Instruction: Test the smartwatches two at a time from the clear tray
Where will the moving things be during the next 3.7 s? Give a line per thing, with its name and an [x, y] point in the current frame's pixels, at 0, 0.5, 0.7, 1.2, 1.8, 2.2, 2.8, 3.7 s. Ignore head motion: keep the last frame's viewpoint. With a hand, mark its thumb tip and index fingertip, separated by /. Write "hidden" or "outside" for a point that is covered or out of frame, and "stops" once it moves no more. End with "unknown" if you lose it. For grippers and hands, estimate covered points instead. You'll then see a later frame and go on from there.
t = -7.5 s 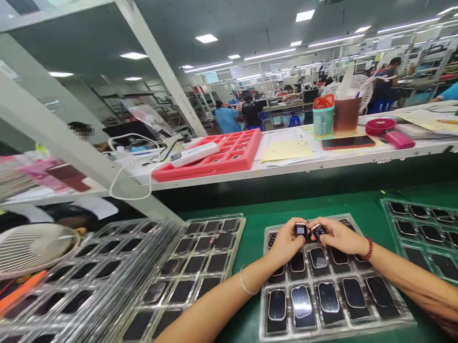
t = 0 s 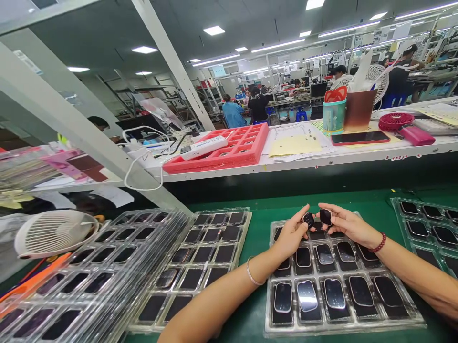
smartwatch with black screen: [308, 219] [308, 219] [308, 221] [307, 224] [310, 220] [311, 221] [310, 229] [310, 220]
smartwatch with black screen: [326, 216] [325, 218] [326, 221] [326, 224] [327, 222] [327, 221] [330, 227] [327, 219]
left hand: [311, 224]/[309, 206] [310, 224]/[311, 211] [309, 232]/[312, 212] [311, 229]/[313, 217] [311, 223]/[311, 208] [312, 224]/[312, 211] [313, 223]/[315, 222] [312, 224]/[312, 208]
right hand: [329, 218]/[319, 206] [328, 218]/[318, 210] [326, 227]/[316, 214] [326, 230]/[317, 219] [327, 228]/[317, 217] [327, 228]/[318, 216] [327, 222]/[321, 225] [329, 223]/[319, 210]

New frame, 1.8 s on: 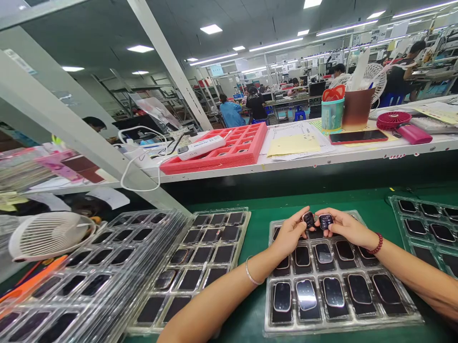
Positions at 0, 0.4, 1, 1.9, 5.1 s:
smartwatch with black screen: [308, 219] [309, 220] [309, 229] [309, 220] hidden
left hand: [309, 223]/[310, 207] [311, 224]/[310, 210] [312, 223]/[314, 221] [310, 224]/[310, 207] unknown
right hand: [326, 227]/[316, 216] [326, 227]/[317, 215] [325, 221]/[320, 224] [327, 222]/[317, 210] [324, 237]/[313, 218]

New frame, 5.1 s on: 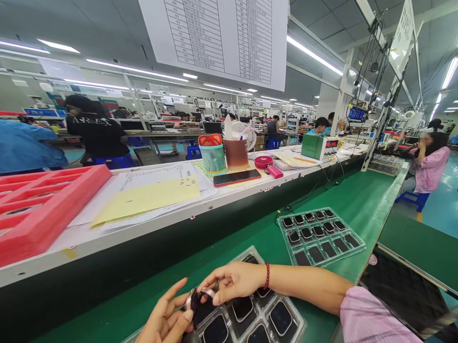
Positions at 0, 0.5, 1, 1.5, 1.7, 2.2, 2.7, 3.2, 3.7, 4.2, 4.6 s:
smartwatch with black screen: hidden hidden [192, 303] [193, 304] [189, 306] [184, 308] [178, 319] [185, 313] [189, 323] [207, 305] [203, 312]
smartwatch with black screen: [209, 291] [209, 291] [209, 292] [210, 291] [211, 290] [212, 285] [213, 292] [213, 289] [227, 288] [231, 285] [231, 285]
right hand: [209, 317]/[197, 295] [207, 320]/[197, 295] [209, 318]/[198, 293] [207, 313]/[198, 293] [207, 308]/[200, 294] [212, 286]/[202, 280] [217, 304]/[197, 295] [215, 289]/[203, 289] [225, 279]/[218, 283] [252, 264]/[251, 264] [246, 261]/[247, 264]

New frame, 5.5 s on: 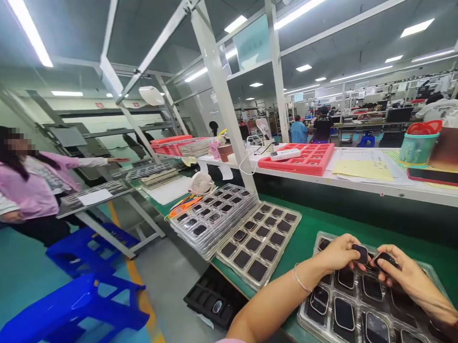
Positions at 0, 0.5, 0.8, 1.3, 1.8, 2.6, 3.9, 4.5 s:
left hand: [364, 258]/[365, 247] [365, 254]/[370, 253] [365, 256]/[370, 252] [365, 249]/[365, 235] [369, 256]/[369, 242] [361, 251]/[365, 241] [363, 252]/[368, 250] [361, 255]/[370, 251]
right hand: [379, 257]/[377, 255] [378, 254]/[371, 257] [379, 257]/[371, 257] [384, 256]/[375, 238] [381, 261]/[373, 244] [382, 261]/[374, 244] [380, 258]/[370, 253] [380, 260]/[370, 252]

